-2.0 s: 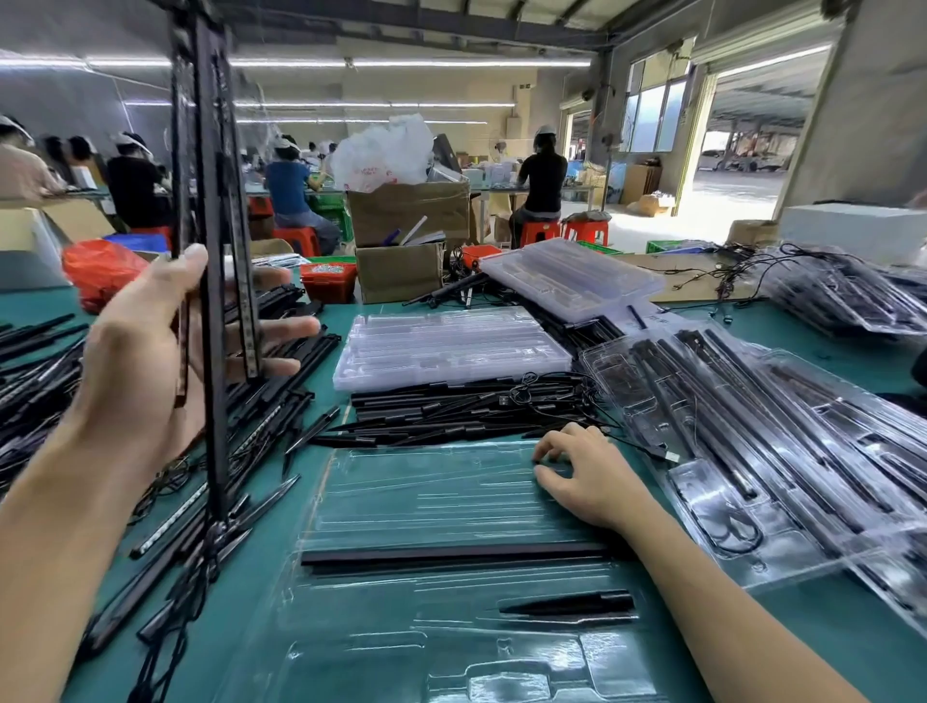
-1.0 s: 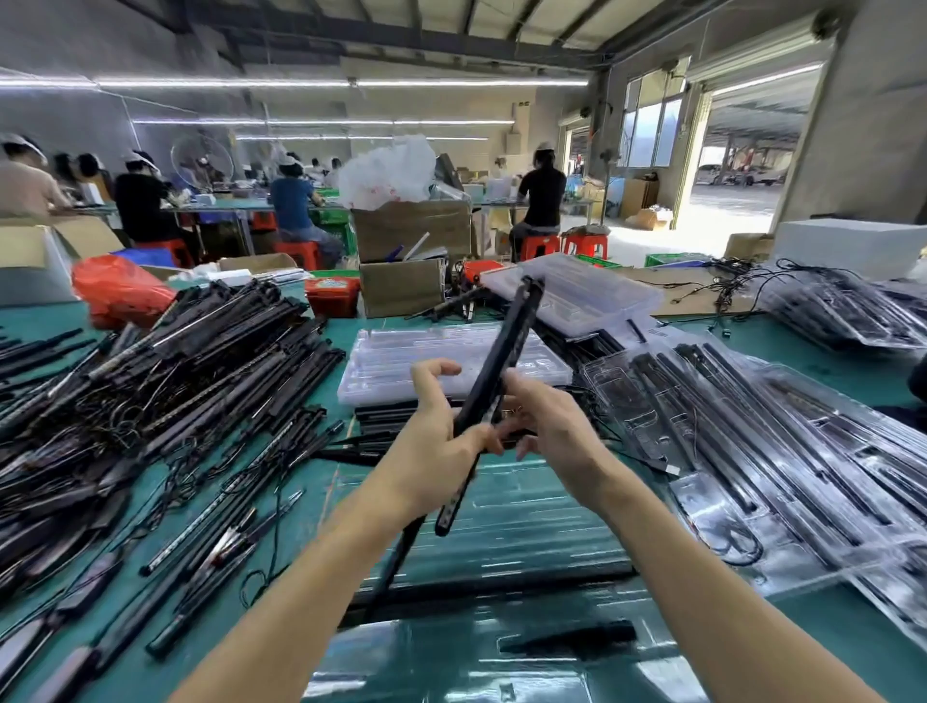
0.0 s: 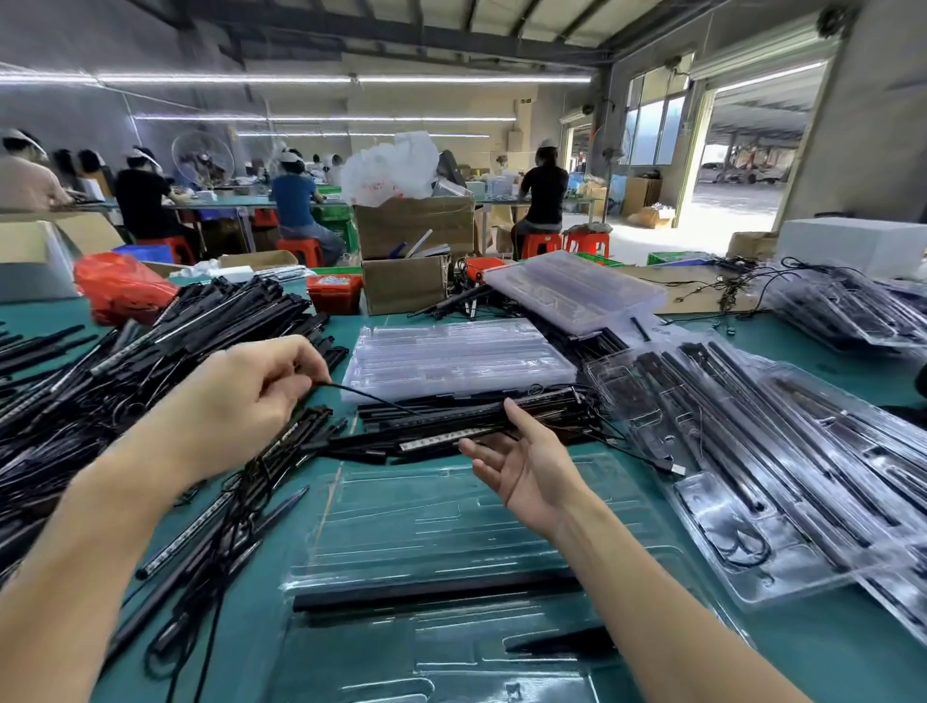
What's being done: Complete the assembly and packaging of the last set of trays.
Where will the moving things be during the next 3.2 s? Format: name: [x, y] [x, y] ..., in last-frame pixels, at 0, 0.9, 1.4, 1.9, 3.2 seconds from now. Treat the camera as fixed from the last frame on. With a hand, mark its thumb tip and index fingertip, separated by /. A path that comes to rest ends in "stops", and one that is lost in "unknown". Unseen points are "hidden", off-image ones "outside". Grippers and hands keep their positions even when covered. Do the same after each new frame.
black folding LED lamp with cable: [478, 426] [519, 394] [514, 410] [482, 454] [408, 268]
left hand: [304, 377]/[330, 382] [352, 564]/[346, 529] [298, 573]/[300, 581] [344, 549]/[379, 523] [433, 299]/[449, 307]
right hand: [496, 402]/[480, 419] [560, 391]/[525, 404] [548, 401]/[522, 415] [508, 410]/[477, 437] [407, 559]/[371, 568]

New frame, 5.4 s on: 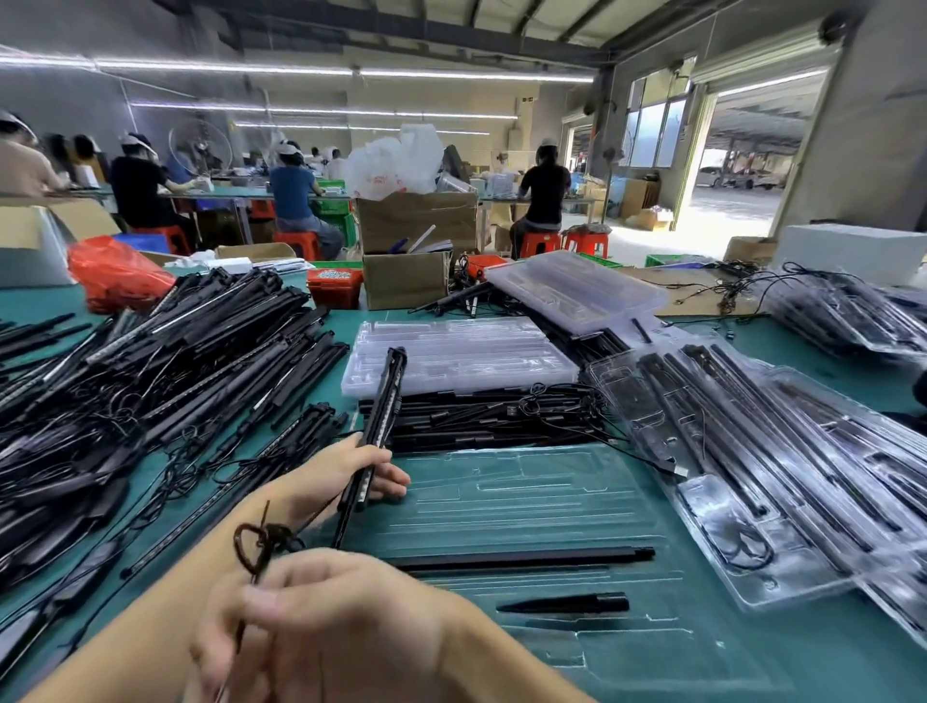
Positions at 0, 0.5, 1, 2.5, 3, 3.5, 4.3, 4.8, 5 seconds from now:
black folding LED lamp with cable: [372, 435] [364, 419] [377, 408] [326, 378] [350, 378] [324, 375] [402, 400] [365, 403] [388, 408]
left hand: [389, 450]/[385, 455] [387, 412]/[390, 420] [392, 425]/[400, 428] [348, 354]/[357, 375] [380, 372]/[376, 389] [379, 391]/[387, 383] [446, 414]/[439, 396] [420, 394]/[364, 410] [452, 401]/[426, 413]

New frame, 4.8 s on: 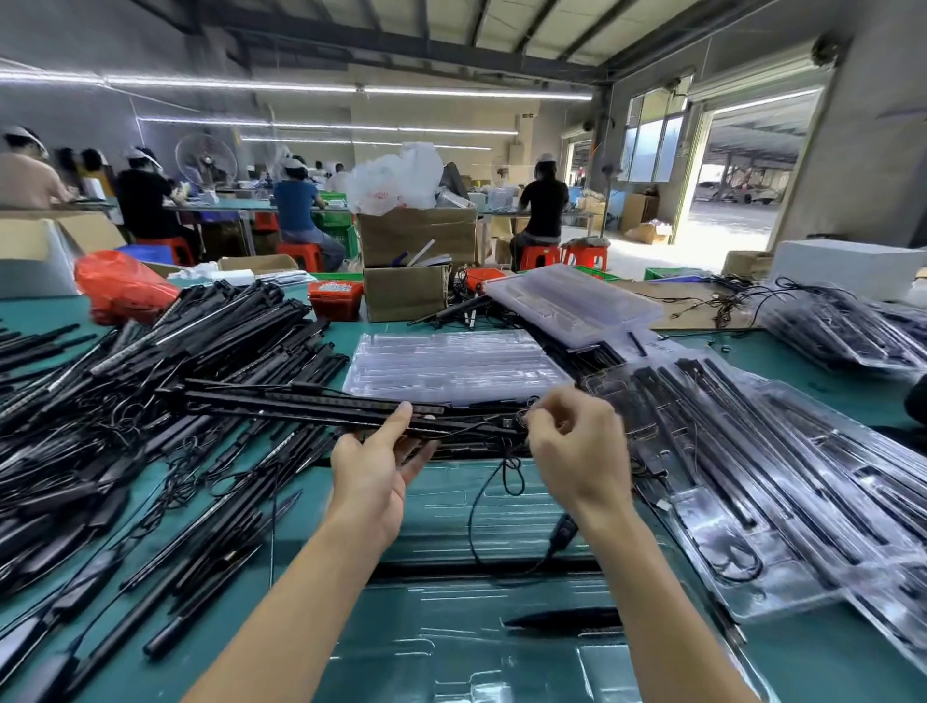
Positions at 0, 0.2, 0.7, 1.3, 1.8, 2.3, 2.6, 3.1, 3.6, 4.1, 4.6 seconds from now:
black folding LED lamp with cable: [362, 415] [385, 420] [442, 450] [459, 463] [434, 467] [450, 468] [450, 475] [463, 485] [473, 521] [491, 544] [488, 578]
left hand: [416, 407]/[362, 421] [448, 413]/[422, 425] [388, 438]/[399, 444] [362, 430]/[370, 445] [368, 436]/[354, 446] [391, 446]/[332, 455] [392, 455]/[337, 456] [380, 453]/[344, 452] [391, 477]/[390, 483] [371, 474]/[392, 494] [347, 542]/[359, 523]
right hand: [532, 414]/[524, 422] [505, 409]/[483, 455] [588, 408]/[588, 389] [635, 428]/[640, 424] [656, 399]/[662, 390] [587, 424]/[623, 369] [516, 478]/[516, 455] [600, 432]/[582, 408] [635, 395]/[603, 396] [702, 362]/[626, 383] [679, 368]/[606, 396]

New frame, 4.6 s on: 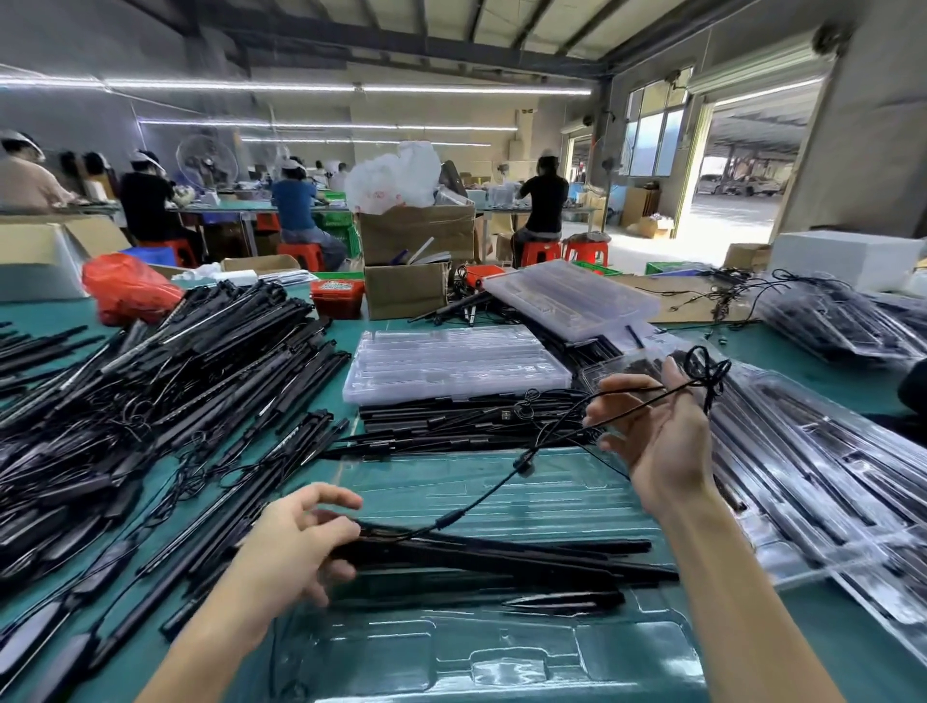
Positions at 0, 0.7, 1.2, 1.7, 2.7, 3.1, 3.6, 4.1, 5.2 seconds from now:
black folding LED lamp with cable: [485, 560] [493, 583] [492, 584] [488, 588] [482, 590] [480, 590] [477, 589] [476, 591] [461, 589]
clear plastic clamshell tray: [482, 564] [482, 564] [482, 564] [482, 564] [475, 572] [473, 571] [473, 571] [473, 571] [461, 572]
left hand: [351, 529]/[362, 510] [399, 595]/[402, 582] [403, 587]/[419, 584] [413, 612]/[426, 592] [427, 525]/[421, 488] [435, 532]/[427, 484] [451, 559]/[440, 497] [451, 560]/[427, 562] [382, 482]/[357, 463]
right hand: [667, 357]/[597, 385] [630, 378]/[582, 417] [623, 392]/[576, 427] [602, 415]/[562, 456] [605, 417]/[564, 460] [609, 418]/[568, 460] [601, 416]/[564, 456] [577, 442]/[552, 480] [586, 440]/[559, 475]

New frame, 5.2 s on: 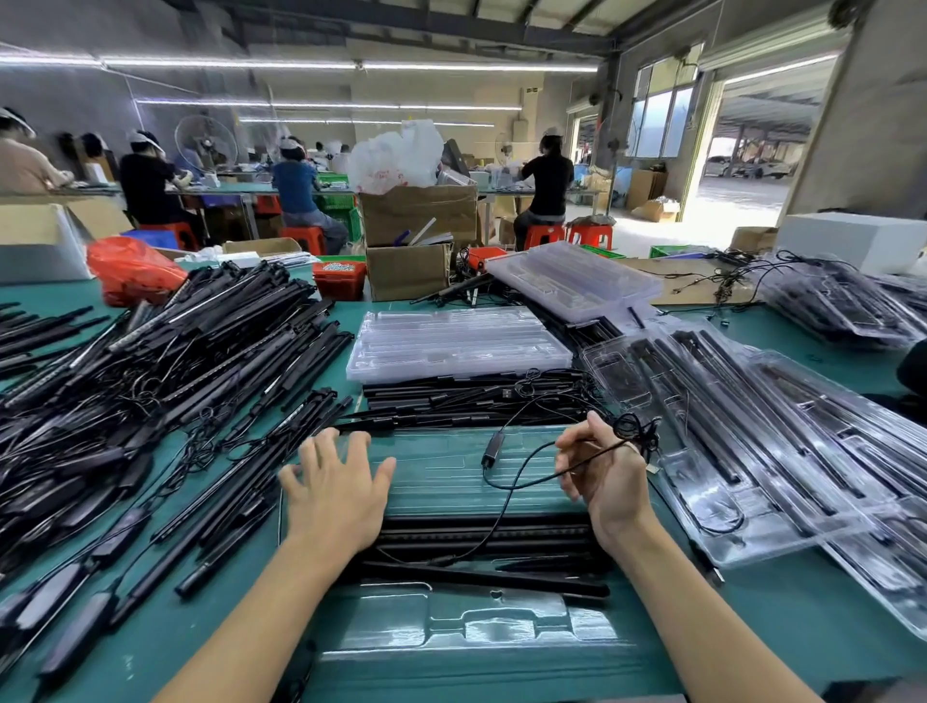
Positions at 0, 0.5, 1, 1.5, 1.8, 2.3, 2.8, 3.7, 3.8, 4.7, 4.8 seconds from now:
left hand: [387, 455]/[362, 437] [457, 430]/[451, 484] [440, 356]/[438, 357] [562, 438]/[557, 425] [522, 398]/[515, 375] [488, 389]/[475, 386] [449, 336]/[449, 363] [400, 423]/[391, 413] [391, 422]/[384, 413] [401, 446]/[416, 431] [413, 462]/[419, 449]
right hand: [586, 414]/[558, 447] [543, 426]/[518, 431] [565, 455]/[550, 409] [548, 342]/[540, 364] [543, 349]/[564, 327] [563, 377]/[542, 384] [548, 496]/[596, 498] [555, 433]/[598, 458] [564, 435]/[618, 469] [591, 505]/[605, 520] [589, 475]/[604, 496]

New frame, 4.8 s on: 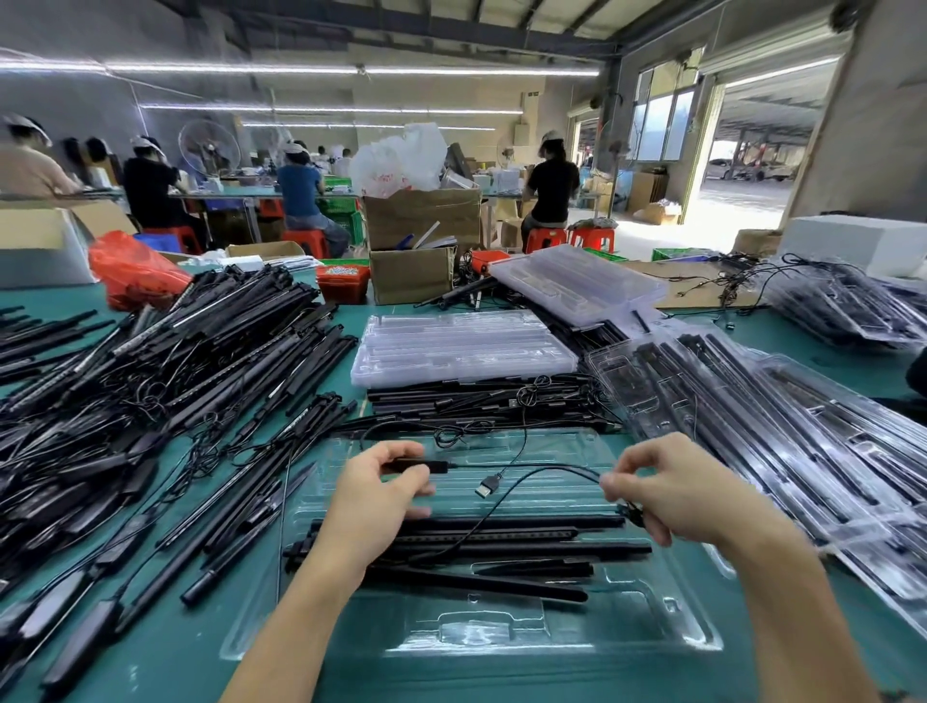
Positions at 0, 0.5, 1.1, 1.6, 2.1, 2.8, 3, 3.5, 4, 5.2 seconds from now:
left hand: [419, 468]/[426, 455] [438, 498]/[426, 482] [499, 628]/[490, 584] [501, 642]/[501, 615] [482, 660]/[503, 632] [513, 588]/[494, 604] [525, 500]/[524, 508] [532, 468]/[525, 447] [512, 493]/[510, 480] [490, 473]/[484, 466]
right hand: [598, 482]/[614, 504] [578, 423]/[613, 453] [592, 438]/[608, 418] [620, 462]/[601, 434] [608, 450]/[597, 436] [596, 444]/[587, 433] [587, 442]/[601, 429] [526, 481]/[538, 452] [525, 472]/[530, 475] [536, 473]/[536, 472]

